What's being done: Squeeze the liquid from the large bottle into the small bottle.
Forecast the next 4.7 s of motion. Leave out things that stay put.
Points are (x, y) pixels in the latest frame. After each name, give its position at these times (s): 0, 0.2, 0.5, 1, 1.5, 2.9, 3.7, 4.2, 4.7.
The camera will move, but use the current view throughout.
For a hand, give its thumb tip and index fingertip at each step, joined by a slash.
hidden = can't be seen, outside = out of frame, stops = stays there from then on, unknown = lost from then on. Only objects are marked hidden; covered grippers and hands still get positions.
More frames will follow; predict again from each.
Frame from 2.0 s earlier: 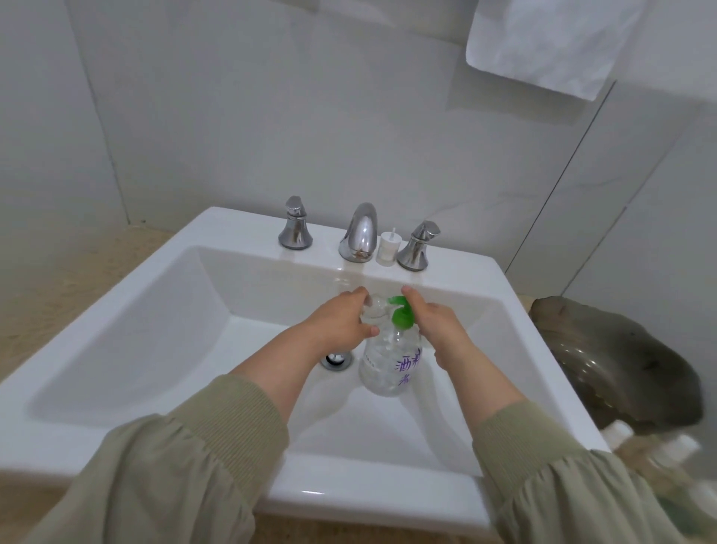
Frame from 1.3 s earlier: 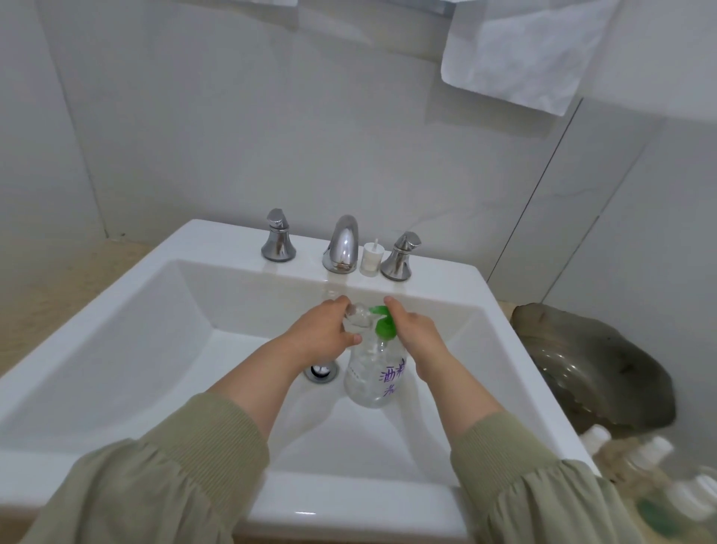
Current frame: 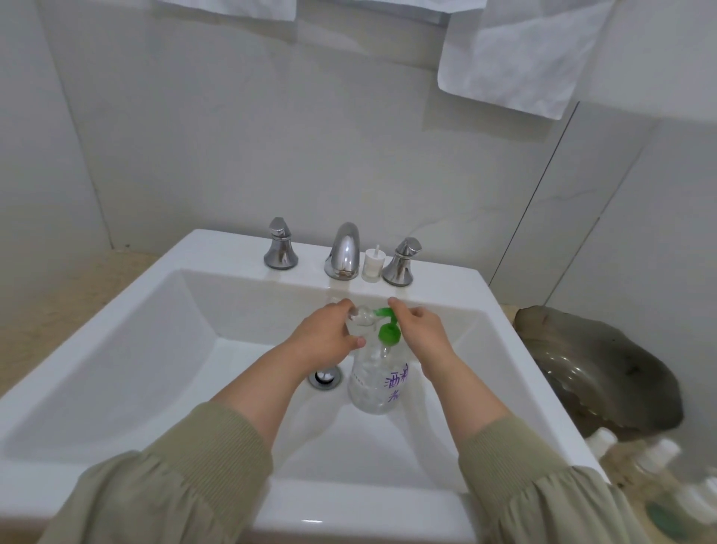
right hand: (391, 296)/(391, 315) (388, 303)/(389, 329) (391, 297)/(389, 317) (391, 296)/(392, 313) (390, 297)/(389, 314) (388, 304)/(385, 326) (391, 297)/(389, 316) stops

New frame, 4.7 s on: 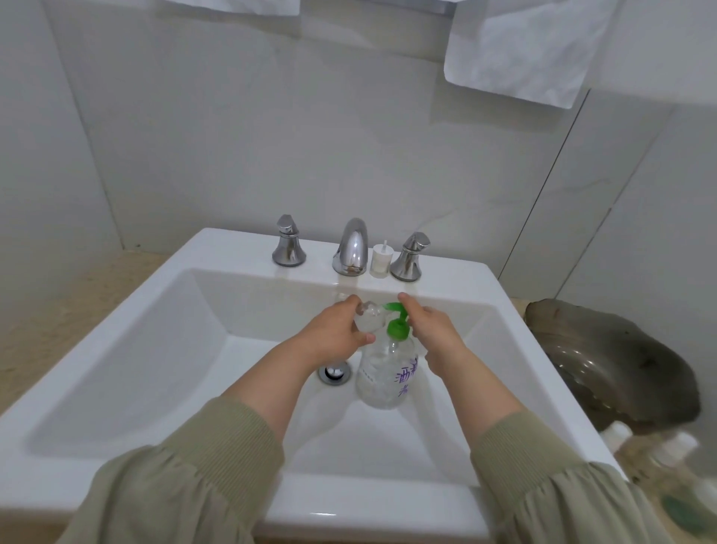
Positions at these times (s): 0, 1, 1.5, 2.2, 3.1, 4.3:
small clear bottle: (366, 320) (367, 321) (364, 325) (364, 320) (365, 321) (318, 310)
left hand: (375, 332)/(365, 315) (375, 336)/(364, 319) (371, 338)/(361, 321) (372, 332)/(362, 315) (373, 335)/(363, 319) (338, 320)/(328, 307)
right hand: (400, 293)/(400, 310) (397, 294)/(396, 311) (393, 298)/(391, 319) (393, 291)/(399, 314) (395, 293)/(395, 313) (393, 242)/(406, 216)

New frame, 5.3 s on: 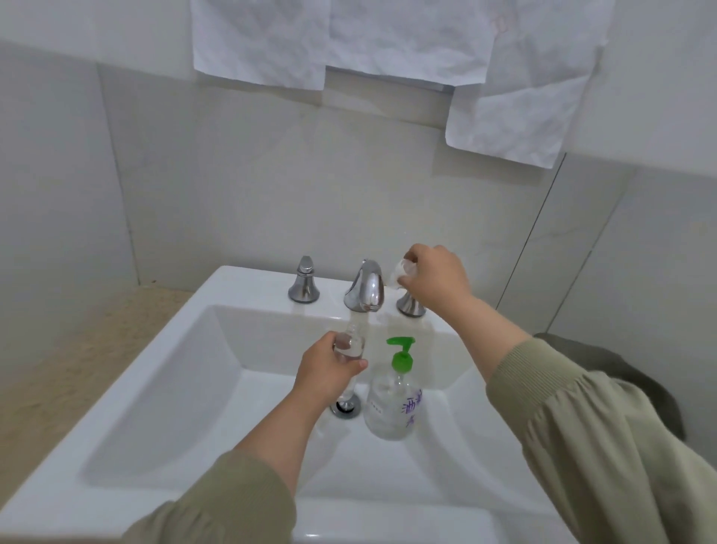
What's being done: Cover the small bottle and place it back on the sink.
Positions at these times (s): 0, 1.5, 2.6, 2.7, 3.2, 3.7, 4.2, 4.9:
small clear bottle: (350, 347) (389, 402) (398, 412) (398, 411) (395, 407) (394, 403) (394, 400) (396, 396)
white pump cap: (403, 273) (439, 343) (443, 352) (443, 352) (438, 351) (432, 355) (432, 351) (432, 348)
left hand: (365, 357)/(353, 343) (415, 409)/(403, 385) (427, 386)/(427, 391) (430, 385)/(429, 391) (416, 383)/(423, 387) (417, 388)/(421, 383) (416, 388)/(420, 377) (416, 385)/(420, 371)
right hand: (402, 271)/(407, 256) (431, 353)/(434, 316) (447, 359)/(422, 320) (448, 358)/(424, 317) (422, 348)/(431, 340) (417, 355)/(428, 336) (428, 361)/(423, 325) (427, 360)/(428, 317)

